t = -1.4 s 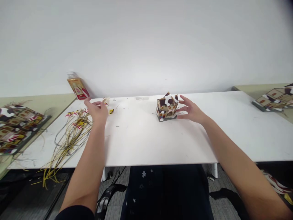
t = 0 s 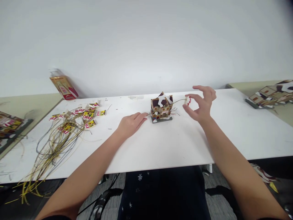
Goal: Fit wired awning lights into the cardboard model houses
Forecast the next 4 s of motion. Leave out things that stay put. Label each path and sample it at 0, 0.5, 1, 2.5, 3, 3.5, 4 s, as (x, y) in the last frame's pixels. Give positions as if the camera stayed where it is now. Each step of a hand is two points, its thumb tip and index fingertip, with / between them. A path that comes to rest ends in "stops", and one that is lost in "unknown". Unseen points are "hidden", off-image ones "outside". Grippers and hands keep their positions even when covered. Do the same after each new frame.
cardboard model house with snowy roof: (162, 108) (162, 108) (162, 108) (145, 110) stops
striped awning light with wires: (188, 101) (182, 114) stops
left hand: (145, 119)/(147, 115) (148, 123)/(149, 122) (150, 125)/(153, 125) (145, 117)/(131, 103) stops
right hand: (183, 104)/(185, 99) (178, 116)/(182, 113) (158, 127)/(159, 128) (175, 105)/(178, 111) (174, 104)/(178, 111) (175, 106)/(175, 110) (171, 111)/(171, 113)

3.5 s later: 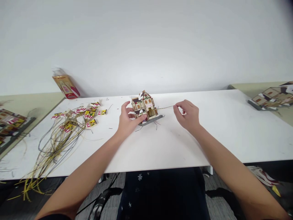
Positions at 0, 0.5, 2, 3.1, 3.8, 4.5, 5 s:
striped awning light with wires: (184, 114) (184, 114) (184, 114) (171, 113) (159, 111) (161, 112) (157, 113)
left hand: (145, 116)/(130, 103) (144, 117)/(130, 103) (150, 122)/(135, 103) (144, 114)/(129, 102) (144, 113)/(129, 103) (145, 115)/(130, 102) (147, 117)/(132, 103)
right hand: (176, 107)/(176, 110) (172, 111)/(172, 113) (160, 121)/(159, 120) (160, 130)/(162, 131) (170, 148)/(169, 143) (161, 118)/(161, 112) (163, 118)/(160, 117)

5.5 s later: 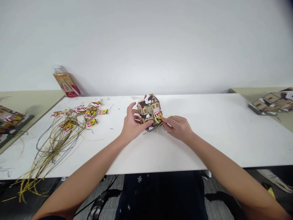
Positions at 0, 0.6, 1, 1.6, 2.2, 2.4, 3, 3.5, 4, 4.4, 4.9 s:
cardboard model house with snowy roof: (150, 112) (149, 111) (149, 110) (151, 115) (153, 118) (152, 118) (152, 118) (152, 118) (153, 119) (153, 118) (151, 118)
striped awning light with wires: (158, 117) (157, 116) (157, 115) (156, 122) (157, 125) (157, 125) (157, 126) (156, 127) (156, 127) (156, 126) (153, 127)
left hand: (151, 122)/(136, 103) (152, 121)/(136, 103) (150, 119)/(135, 100) (150, 124)/(139, 103) (156, 130)/(143, 104) (155, 129)/(143, 105) (155, 129)/(143, 104) (154, 135)/(142, 102) (148, 142)/(141, 102) (148, 134)/(143, 102) (151, 130)/(140, 100)
right hand: (164, 122)/(160, 121) (162, 121)/(157, 119) (156, 120)/(156, 117) (156, 127)/(162, 106) (155, 132)/(159, 109) (157, 133)/(159, 110) (157, 131)/(160, 112) (157, 131)/(158, 111) (158, 129)/(159, 111) (158, 128)/(160, 111) (157, 130)/(161, 107)

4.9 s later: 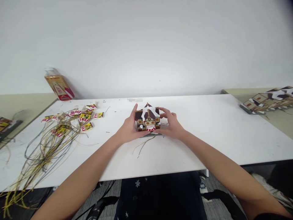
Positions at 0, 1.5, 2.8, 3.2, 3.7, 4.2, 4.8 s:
left hand: (149, 133)/(137, 103) (149, 129)/(141, 108) (150, 133)/(139, 107) (149, 130)/(138, 108) (146, 128)/(140, 110) (147, 130)/(138, 111) (146, 128)/(134, 108)
right hand: (154, 132)/(158, 109) (153, 130)/(156, 111) (153, 130)/(157, 109) (158, 129)/(163, 107) (158, 130)/(161, 108) (158, 131)/(158, 112) (167, 124)/(169, 117)

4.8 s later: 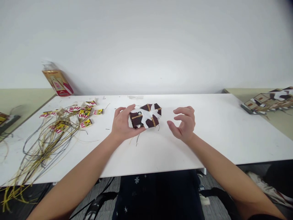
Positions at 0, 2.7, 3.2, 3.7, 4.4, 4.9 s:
cardboard model house with snowy roof: (145, 117) hidden outside stops
striped awning light with wires: (86, 123) (86, 123) (86, 123) (85, 124) (42, 116) outside
right hand: (168, 122)/(170, 115) (177, 112)/(178, 111) (177, 113)/(178, 112) (175, 111)/(177, 112) stops

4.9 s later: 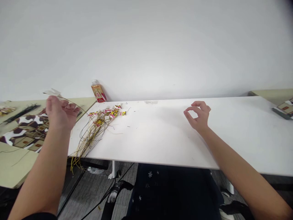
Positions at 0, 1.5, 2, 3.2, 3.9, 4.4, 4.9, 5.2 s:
striped awning light with wires: (53, 94) (172, 131) (174, 130) (160, 125) (156, 121) stops
left hand: (52, 90)/(56, 96) (171, 134)/(173, 127) (169, 129)/(174, 127) (155, 126)/(163, 125) (160, 121)/(155, 118) (159, 121)/(158, 120) (157, 121)/(161, 119) (157, 121)/(162, 120)
right hand: (185, 111)/(187, 112) (175, 113)/(174, 115) (172, 123)/(173, 127) (195, 99)/(193, 102) (197, 97)/(194, 100) (203, 95)/(199, 97) stops

